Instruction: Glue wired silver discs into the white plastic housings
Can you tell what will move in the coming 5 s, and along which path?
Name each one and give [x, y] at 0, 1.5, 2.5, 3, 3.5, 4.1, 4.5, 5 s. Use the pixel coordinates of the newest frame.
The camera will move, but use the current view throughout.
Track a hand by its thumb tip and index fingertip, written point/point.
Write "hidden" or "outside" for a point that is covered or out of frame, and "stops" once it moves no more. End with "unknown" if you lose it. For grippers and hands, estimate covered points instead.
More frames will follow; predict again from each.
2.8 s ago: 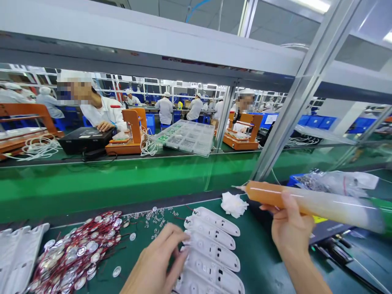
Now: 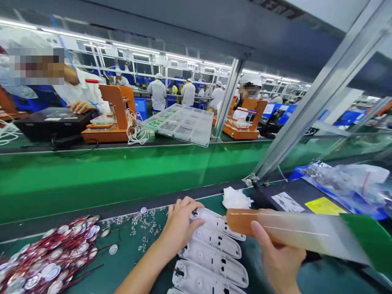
large glue syringe with green cap: [306, 232] [286, 225] [282, 225] [295, 231] [311, 239] [278, 238] [280, 236] [276, 235]
left hand: [198, 219]/[203, 209] [198, 216]/[203, 207] [198, 216]/[203, 207] [198, 217]/[202, 206] [190, 230]/[196, 216] [189, 231]/[195, 220] stops
right hand: [251, 219]/[259, 214] [235, 217]/[243, 219] [235, 218]/[239, 217] unknown

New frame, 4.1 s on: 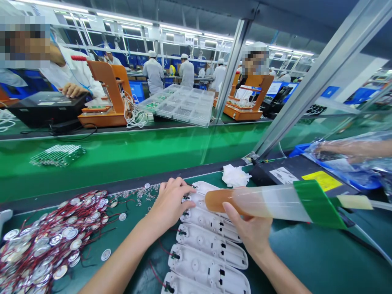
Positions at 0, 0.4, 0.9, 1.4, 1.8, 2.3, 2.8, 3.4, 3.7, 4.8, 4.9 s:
large glue syringe with green cap: [273, 202] [275, 201] [272, 200] [275, 200] [275, 197] [300, 199] [318, 208] [292, 217] [286, 215] [280, 208] [280, 208]
left hand: [191, 203]/[196, 193] [191, 202]/[196, 193] [191, 203]/[196, 193] [191, 203]/[196, 193] [191, 202]/[195, 193] [190, 202]/[195, 194] [193, 213]/[198, 199] [194, 222]/[198, 208] stops
right hand: [225, 199]/[233, 195] [228, 197]/[234, 197] [226, 200]/[230, 198] [228, 197]/[233, 194] [231, 196]/[236, 195] [252, 191]/[253, 190] [271, 200]/[269, 197] [232, 212]/[240, 203] [228, 212]/[236, 203] [230, 210]/[234, 210] [230, 209]/[235, 207]

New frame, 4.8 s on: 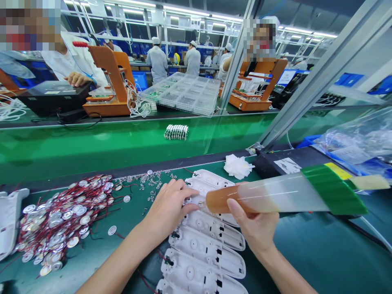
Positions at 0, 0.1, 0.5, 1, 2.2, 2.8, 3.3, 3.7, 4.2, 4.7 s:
large glue syringe with green cap: [281, 194] [281, 195] [282, 193] [336, 200] [293, 221] [293, 218] [287, 213] [287, 213] [307, 217] [359, 201]
left hand: [194, 205]/[199, 193] [194, 205]/[199, 194] [193, 205]/[198, 194] [194, 205]/[198, 194] [186, 225]/[195, 209] [185, 225]/[196, 209] [187, 224]/[196, 210] [186, 225]/[196, 210] [185, 226]/[195, 210] [188, 222]/[196, 200]
right hand: [230, 195]/[234, 196] [230, 195]/[234, 193] [232, 195]/[238, 193] [298, 188]/[294, 180] [229, 221]/[243, 207] [230, 221]/[240, 200] [231, 214]/[238, 203] [231, 213]/[241, 208] [263, 208]/[268, 197] [340, 185]/[341, 183]

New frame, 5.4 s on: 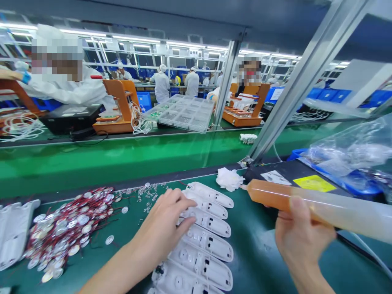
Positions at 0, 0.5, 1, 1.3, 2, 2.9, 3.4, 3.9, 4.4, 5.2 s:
large glue syringe with green cap: [328, 209] [269, 255] [256, 251] [255, 251] [262, 243] [258, 236] [259, 230] [322, 193] [288, 188] [279, 184]
left hand: [190, 214]/[197, 207] [166, 261]/[178, 242] [172, 251]/[183, 235] [173, 252]/[183, 237] [173, 250]/[183, 236] [173, 251]/[183, 236] [173, 252]/[183, 237] [184, 215]/[191, 204] [216, 178]/[218, 180] [223, 182]/[224, 182]
right hand: [295, 199]/[306, 201] [226, 252]/[235, 229] [209, 253]/[220, 229] [210, 249]/[220, 227] [216, 250]/[230, 229] [213, 239]/[226, 226] [218, 236]/[226, 221] [274, 180]/[283, 181] [247, 180]/[253, 185] [246, 177]/[247, 179]

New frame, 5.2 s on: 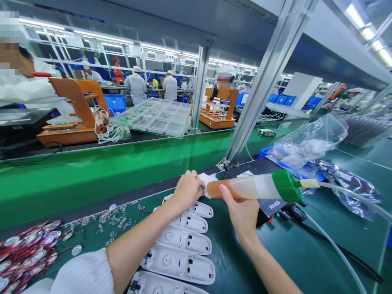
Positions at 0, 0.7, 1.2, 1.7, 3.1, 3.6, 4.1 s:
large glue syringe with green cap: [252, 188] [303, 197] [295, 194] [261, 190] [255, 186] [289, 193] hidden
left hand: [202, 190]/[204, 190] [194, 184]/[199, 178] [183, 182]/[185, 180] [194, 185]/[196, 187] [200, 190]/[202, 190] [196, 187]/[197, 189] [188, 177]/[190, 175]
right hand: [222, 185]/[224, 185] [259, 182]/[268, 187] [254, 185]/[258, 185] [224, 187]/[228, 185] [225, 185]/[228, 184] [245, 182]/[251, 181] unknown

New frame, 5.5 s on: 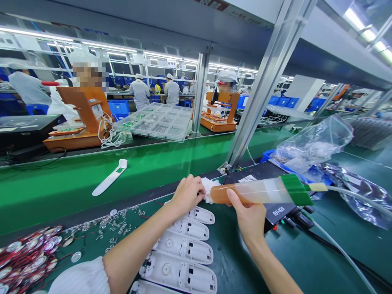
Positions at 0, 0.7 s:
large glue syringe with green cap: [260, 192] [307, 202]
right hand: [229, 190]/[231, 192] [269, 189]/[276, 191]

